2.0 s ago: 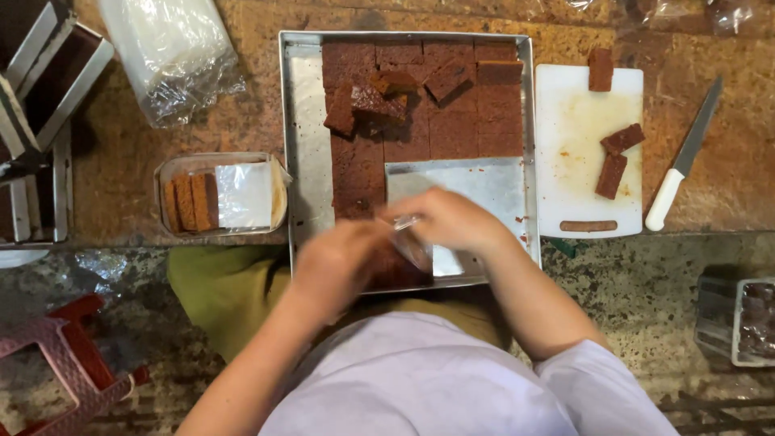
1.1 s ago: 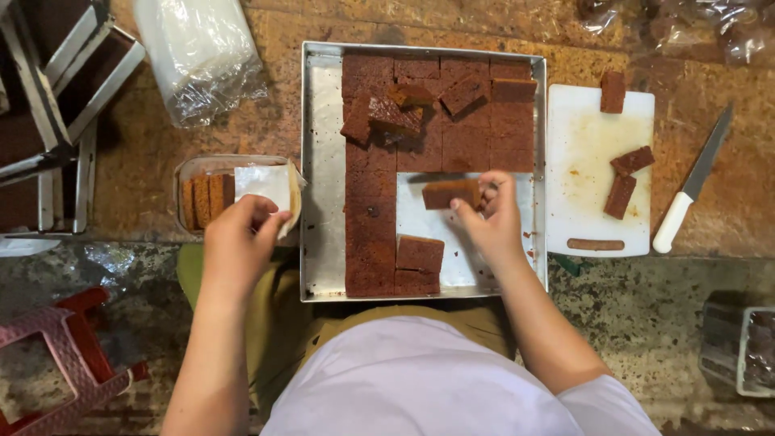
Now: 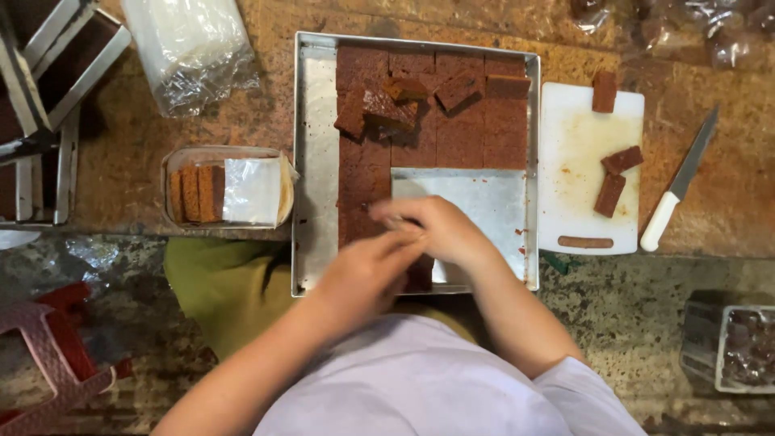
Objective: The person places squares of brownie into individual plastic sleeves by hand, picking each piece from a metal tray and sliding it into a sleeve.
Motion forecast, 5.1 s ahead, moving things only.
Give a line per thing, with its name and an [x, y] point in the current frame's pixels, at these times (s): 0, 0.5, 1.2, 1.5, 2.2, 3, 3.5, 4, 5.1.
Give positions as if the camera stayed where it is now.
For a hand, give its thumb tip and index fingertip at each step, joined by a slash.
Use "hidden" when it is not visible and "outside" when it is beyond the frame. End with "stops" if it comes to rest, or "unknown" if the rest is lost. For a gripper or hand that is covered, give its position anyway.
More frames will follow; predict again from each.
brownie piece: hidden [413, 248] [382, 219] [365, 183] hidden hidden hidden hidden hidden
brownie piece: [415, 280] [415, 280] [415, 280] [415, 280] [415, 280] [389, 214] [404, 190] hidden hidden
brownie piece: [364, 179] [364, 179] [364, 179] [364, 179] [364, 179] [364, 179] [364, 179] [364, 179] [393, 185]
clear plastic sleeve: [251, 190] [257, 187] [374, 204] [366, 173] hidden hidden hidden hidden hidden
clear plastic sleeve: hidden hidden [255, 190] [255, 190] [258, 182] [375, 194] [413, 198] hidden hidden
clear plastic sleeve: hidden hidden hidden hidden hidden [256, 189] [256, 189] [262, 181] [291, 207]
left hand: [404, 270]/[429, 244] [269, 194]/[270, 196] [364, 220]/[381, 185] [392, 231]/[403, 201] [272, 212]/[273, 213] [366, 222]/[381, 178] [437, 277]/[459, 259] [289, 203]/[275, 201] [296, 223]/[303, 194]
right hand: [386, 222]/[377, 218] [411, 273]/[427, 249] [392, 245]/[395, 235] [410, 214]/[406, 207] [460, 218]/[448, 208] [402, 248]/[410, 239] [426, 190]/[436, 158] [376, 194]/[396, 182] [403, 202]/[434, 181]

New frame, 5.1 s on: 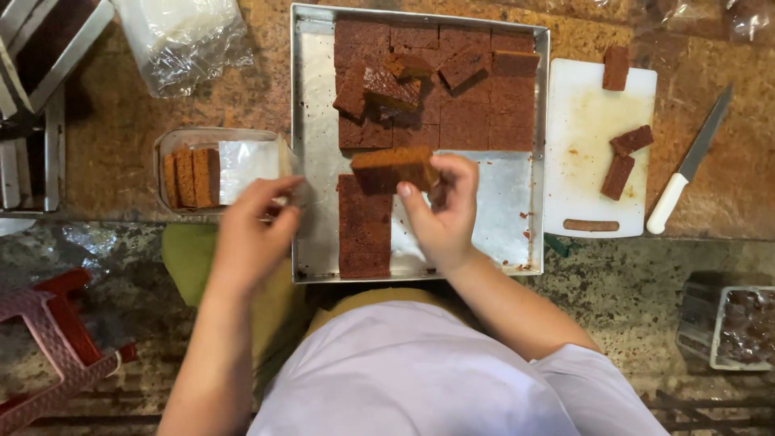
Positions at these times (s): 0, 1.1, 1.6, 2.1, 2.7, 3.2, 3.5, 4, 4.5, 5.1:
brownie piece: [394, 170] [344, 188] [365, 204] [373, 234] [384, 276] [396, 281] [382, 279] hidden hidden hidden
brownie piece: [363, 197] [363, 197] [363, 197] [363, 197] [363, 197] [363, 197] [363, 197] [364, 190] [459, 118] [387, 213]
clear plastic sleeve: [288, 194] [356, 189] [379, 204] [378, 267] [390, 280] [399, 290] [389, 276] hidden hidden hidden
clear plastic sleeve: [248, 170] [248, 170] [248, 170] [248, 170] [248, 170] [248, 170] [248, 170] [250, 169] [302, 196] [376, 165]
left hand: [294, 210]/[300, 180] [394, 240]/[414, 197] [359, 220]/[346, 202] [396, 216]/[399, 229] [369, 206]/[374, 242] [401, 224]/[367, 259] [401, 215]/[375, 231] [284, 201]/[274, 183] [314, 195]/[319, 187] [378, 212]/[385, 178]
right hand: [404, 187]/[437, 165] [367, 199]/[349, 174] [419, 190]/[392, 181] [367, 283]/[359, 287] [376, 260]/[378, 261] [392, 277]/[380, 272] [386, 275]/[371, 274] [370, 215]/[377, 187] [471, 134]/[500, 131] [401, 216]/[379, 205]

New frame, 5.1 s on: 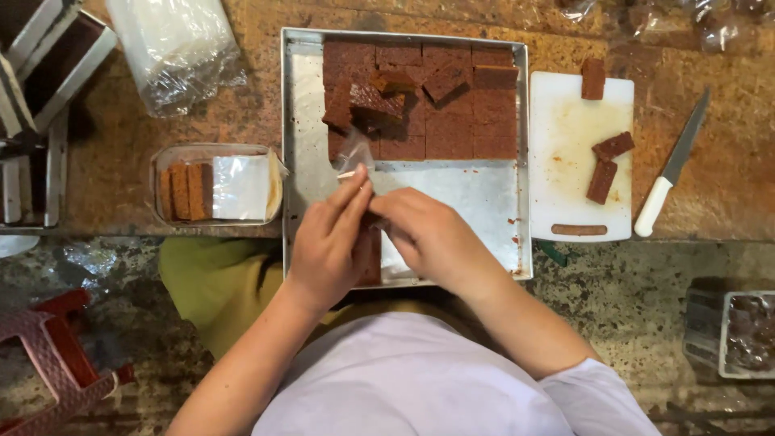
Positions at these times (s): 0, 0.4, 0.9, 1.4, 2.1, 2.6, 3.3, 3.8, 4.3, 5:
brownie piece: [357, 225] [358, 225] [359, 225] [362, 202] [380, 177] [423, 74] hidden hidden hidden hidden
brownie piece: [353, 248] [353, 248] [353, 248] [353, 248] [353, 248] [353, 248] [406, 183] [382, 206] [347, 188] [382, 199]
clear plastic sleeve: [357, 170] [381, 208] hidden hidden hidden hidden hidden hidden hidden hidden
clear plastic sleeve: [240, 187] [240, 187] [247, 187] [330, 205] [387, 185] [414, 69] hidden hidden hidden hidden
clear plastic sleeve: hidden hidden hidden [243, 188] [243, 188] [242, 186] [250, 175] [365, 174] [359, 188] [388, 187]
left hand: [365, 218]/[369, 184] [391, 252]/[411, 222] [256, 197]/[259, 202] [336, 223]/[349, 185] [408, 263]/[431, 230] [281, 204]/[278, 192] [279, 198]/[277, 190] [360, 215]/[371, 175] [387, 228]/[407, 191] [386, 228]/[369, 210]
right hand: [388, 221]/[366, 211] [367, 205]/[355, 179] [372, 249]/[380, 215] [394, 212]/[395, 200] [396, 179]/[412, 136] [471, 133]/[486, 101] [413, 195]/[439, 163] [393, 239]/[397, 230] [385, 210]/[387, 223] [395, 222]/[411, 175]

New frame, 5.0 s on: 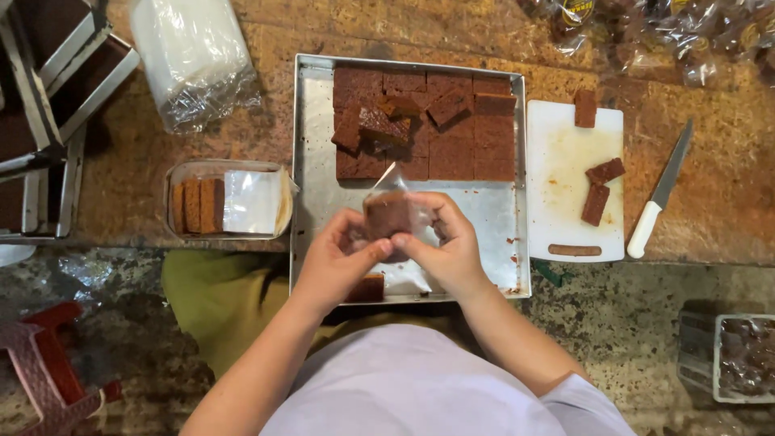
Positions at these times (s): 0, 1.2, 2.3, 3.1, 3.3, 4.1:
brownie piece: [389, 218] [407, 278] [371, 339] [372, 284] hidden hidden
clear plastic sleeve: [394, 207] [410, 287] [379, 331] [377, 275] hidden hidden
clear plastic sleeve: [251, 201] [251, 201] [251, 201] [251, 201] [251, 199] [285, 204]
left hand: [389, 246]/[372, 229] [394, 231]/[382, 250] [414, 236]/[394, 250] [378, 270]/[384, 243] [290, 220]/[278, 198] [288, 212]/[303, 191]
right hand: [398, 240]/[414, 195] [403, 261]/[398, 241] [384, 322]/[357, 315] [401, 265]/[404, 276] [440, 218]/[424, 224] [363, 301]/[360, 271]

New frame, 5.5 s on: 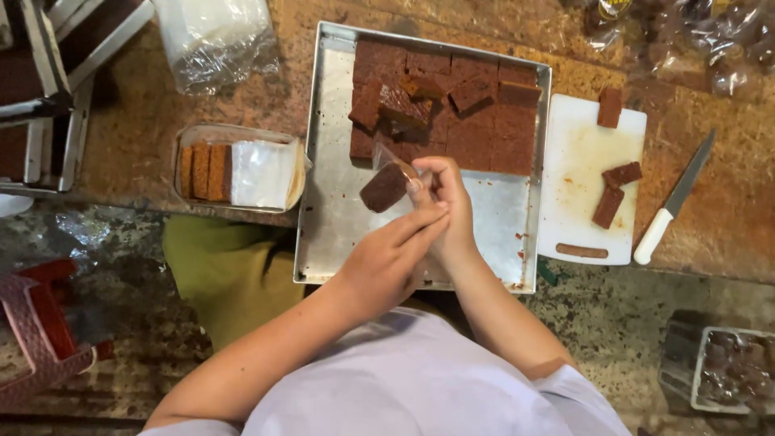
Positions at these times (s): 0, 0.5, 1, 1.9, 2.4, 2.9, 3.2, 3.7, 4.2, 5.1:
brownie piece: [385, 188] [416, 132] hidden hidden hidden hidden hidden hidden hidden hidden
orange-sided brownie piece: [423, 87] [440, 78] [454, 71] [423, 118] hidden hidden hidden hidden hidden hidden
glossy brownie piece: [404, 108] [404, 108] [404, 108] [394, 132] [389, 141] [389, 155] [383, 206] [400, 196] [395, 188] hidden
clear plastic sleeve: [395, 177] [412, 140] hidden hidden hidden hidden hidden hidden hidden hidden
clear plastic sleeve: [260, 173] [260, 173] [257, 168] [419, 118] hidden hidden hidden hidden hidden hidden
clear plastic sleeve: hidden hidden hidden [256, 177] [262, 167] [302, 190] [359, 207] [377, 213] [399, 180] hidden
left hand: [421, 250]/[449, 218] [320, 192]/[321, 181] [276, 194]/[280, 183] [320, 187]/[334, 173] [283, 192]/[287, 182] [305, 195]/[314, 185] [356, 216]/[366, 203] [382, 229]/[395, 205] [422, 234]/[437, 208] [273, 202]/[283, 190]
right hand: [412, 179]/[417, 164] [443, 142]/[431, 110] [474, 74]/[487, 45] [445, 133]/[426, 106] [400, 163]/[408, 151] [409, 180]/[388, 148] [394, 226]/[375, 204] [414, 210]/[438, 198] [413, 198]/[430, 168] [371, 135]/[376, 121]

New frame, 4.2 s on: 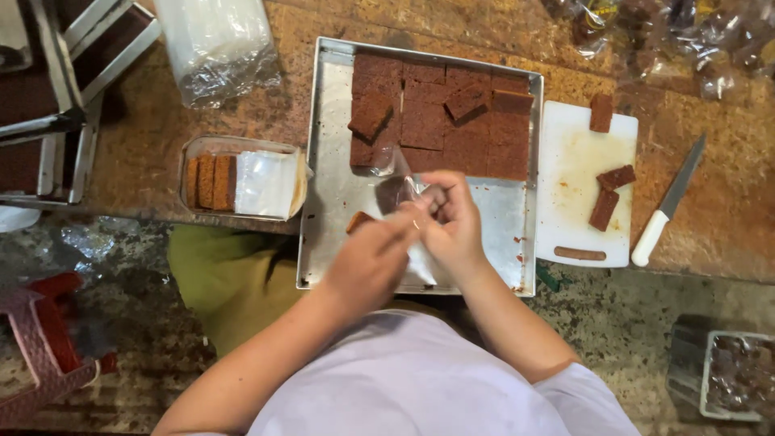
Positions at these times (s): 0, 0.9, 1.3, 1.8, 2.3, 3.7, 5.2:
brownie piece: [361, 224] [361, 224] [361, 224] [361, 224] [373, 233] [390, 196] [367, 256]
brownie piece: [369, 115] [365, 126] [338, 204] [374, 221] hidden hidden hidden
clear plastic sleeve: [264, 184] [265, 180] [316, 189] [380, 219] hidden hidden hidden
clear plastic sleeve: hidden hidden [261, 181] [261, 181] [271, 179] [346, 162] [367, 264]
left hand: [421, 237]/[435, 212] [276, 210]/[286, 198] [322, 212]/[331, 168] [396, 268]/[420, 247] [286, 199]/[281, 197] [362, 209]/[372, 170] [382, 221]/[388, 235]
right hand: [412, 203]/[428, 174] [370, 144]/[376, 130] [345, 221]/[348, 223] [374, 210]/[368, 183] [377, 259]/[388, 235] [392, 216]/[366, 193] [366, 299]/[364, 260]

